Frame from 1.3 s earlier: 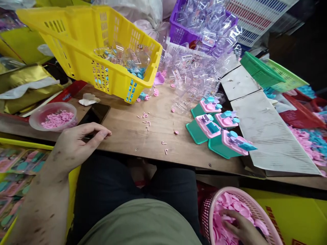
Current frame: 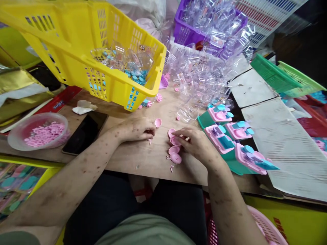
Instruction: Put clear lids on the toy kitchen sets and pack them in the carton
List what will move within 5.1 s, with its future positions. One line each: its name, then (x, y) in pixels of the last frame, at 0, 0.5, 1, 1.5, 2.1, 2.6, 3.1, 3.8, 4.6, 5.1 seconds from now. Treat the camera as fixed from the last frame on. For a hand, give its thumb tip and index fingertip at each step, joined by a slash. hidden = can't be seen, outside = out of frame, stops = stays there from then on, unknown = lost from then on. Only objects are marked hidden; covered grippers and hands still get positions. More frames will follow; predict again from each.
pink oval toy dish: (175, 140) (183, 131) (165, 117) (162, 122) (163, 121) (164, 121) (163, 122) (166, 121) (167, 123) (163, 117)
left hand: (152, 136)/(152, 138) (153, 133)/(153, 135) (159, 119)/(159, 115) (158, 117)/(158, 114) (161, 118)/(155, 113) (158, 119)/(160, 117) (156, 117)/(160, 112) (164, 120)/(161, 116) (167, 122)/(161, 118) (163, 115)/(157, 113)
right hand: (176, 138)/(171, 136) (181, 128)/(184, 130) (160, 120)/(164, 118) (160, 129)/(160, 128) (160, 128)/(161, 128) (160, 128)/(162, 128) (159, 128)/(162, 127) (161, 128)/(164, 129) (162, 129)/(163, 130) (165, 123)/(161, 117)

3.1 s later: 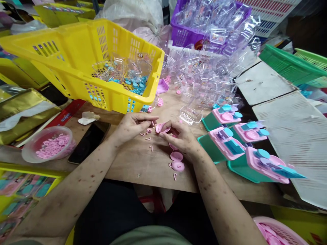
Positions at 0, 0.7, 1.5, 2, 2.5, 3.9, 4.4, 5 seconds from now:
pink oval toy dish: (162, 128) (164, 128) (165, 129) (160, 123) (133, 137) hidden hidden hidden
pink oval toy dish: (173, 144) (173, 144) (173, 144) (173, 144) (173, 140) (171, 146) (169, 141) (166, 134)
left hand: (154, 123)/(159, 118) (162, 127)/(159, 123) (165, 128)/(160, 125) (160, 122)/(155, 119) (135, 136)/(137, 130) (166, 142)/(162, 137) unknown
right hand: (158, 134)/(161, 133) (159, 136)/(163, 135) (160, 136)/(163, 136) (162, 131)/(160, 123) (172, 140)/(168, 137) (165, 157)/(169, 150) unknown

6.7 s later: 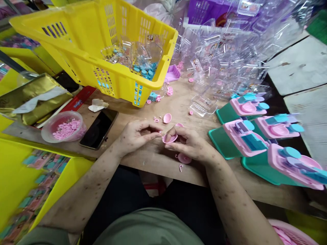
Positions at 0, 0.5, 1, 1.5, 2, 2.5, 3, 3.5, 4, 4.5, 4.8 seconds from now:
pink oval toy dish: (170, 138) (177, 140) (173, 138) (169, 138) (169, 139) (171, 136) (160, 140) stops
pink oval toy dish: (180, 126) (180, 126) (180, 126) (180, 126) (180, 126) (180, 126) (180, 126) (181, 128) (178, 127) (176, 131) (174, 132)
left hand: (165, 136)/(166, 130) (164, 139)/(168, 138) (163, 138)/(164, 134) (164, 135)/(163, 136) (166, 138)/(164, 137) (165, 137)/(164, 135) (154, 138)/(155, 139) (165, 121)/(167, 115) (162, 126)/(164, 125) (172, 127)/(169, 122) (174, 129)/(170, 123)

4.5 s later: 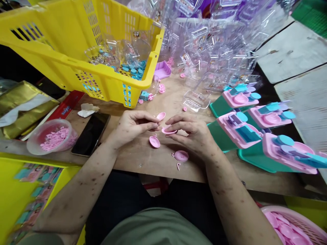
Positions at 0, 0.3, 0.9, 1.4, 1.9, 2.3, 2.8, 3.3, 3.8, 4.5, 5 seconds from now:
pink oval toy dish: (161, 116) (161, 116) (161, 116) (161, 116) (164, 122) (167, 121) (169, 125) (170, 128) (171, 128) (162, 124) (162, 124)
pink oval toy dish: (181, 156) (181, 156) (181, 156) (181, 156) (181, 156) (181, 156) (181, 156) (181, 156) (181, 156) (194, 150) (171, 122)
pink oval toy dish: (169, 130) (167, 132) (166, 135) (147, 122) (147, 133) stops
left hand: (164, 126)/(160, 121) (165, 129)/(162, 123) (163, 134)/(164, 130) (147, 121)/(147, 119) (148, 116)/(149, 114) (151, 119)/(150, 121) (166, 120)/(160, 115) (170, 124)/(164, 121) (172, 126)/(166, 125) (149, 121)/(151, 121) (153, 122)/(155, 123)
right hand: (166, 134)/(164, 133) (165, 135)/(162, 137) (165, 139)/(163, 139) (182, 116)/(178, 108) (165, 122)/(166, 125) (167, 125)/(168, 126) (167, 130)/(168, 128) (165, 133)/(168, 133) (165, 133)/(169, 132) (187, 147)/(184, 141) (164, 129)/(167, 119)

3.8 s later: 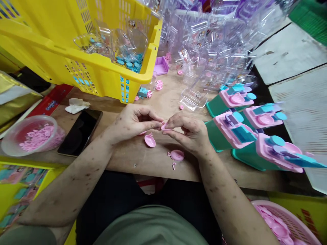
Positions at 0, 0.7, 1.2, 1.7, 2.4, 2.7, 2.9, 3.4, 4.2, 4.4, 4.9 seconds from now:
pink oval toy dish: (167, 127) (157, 122) stops
pink oval toy dish: (177, 155) (190, 149) (167, 120) (168, 125) (177, 122) (166, 124) (165, 124) (164, 124) (162, 122) (159, 111) (127, 110)
left hand: (168, 124)/(161, 123) (144, 118)/(146, 119) (148, 119)/(150, 120) (145, 114)/(150, 116) (160, 115)/(155, 111) (165, 119)/(159, 114) (166, 121)/(159, 118) (166, 121)/(159, 118) (158, 119)/(155, 117) (152, 108)/(149, 104) (120, 107)/(120, 104)
right hand: (161, 131)/(164, 130) (183, 146)/(179, 140) (160, 128)/(163, 116) (159, 134)/(162, 124) (165, 124)/(174, 128) (161, 128)/(161, 126) (161, 128)/(163, 129) (160, 128)/(164, 130) (161, 130)/(164, 116) (201, 114)/(194, 110) (171, 133)/(174, 115)

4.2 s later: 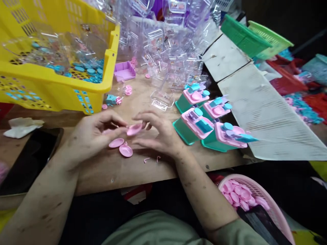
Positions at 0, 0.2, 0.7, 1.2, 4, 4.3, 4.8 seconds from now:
teal and pink toy kitchen set: (194, 127) (194, 127) (194, 127) (194, 127) (219, 124) (127, 144) (115, 159)
clear plastic lid: (162, 101) (162, 101) (162, 101) (162, 101) (162, 101) (164, 101) (161, 93)
pink oval toy dish: (134, 129) (129, 119) (93, 124) hidden hidden hidden hidden
left hand: (129, 128)/(127, 126) (120, 118)/(117, 114) (83, 123)/(83, 119) (115, 138)/(116, 129) (218, 141)/(204, 89) (138, 161)/(96, 103) (122, 173)/(92, 133)
right hand: (133, 138)/(134, 124) (169, 116)/(162, 113) (145, 139)/(147, 120) (121, 144)/(118, 138) outside/(322, 26) (176, 99)/(169, 89) (158, 89)/(157, 83)

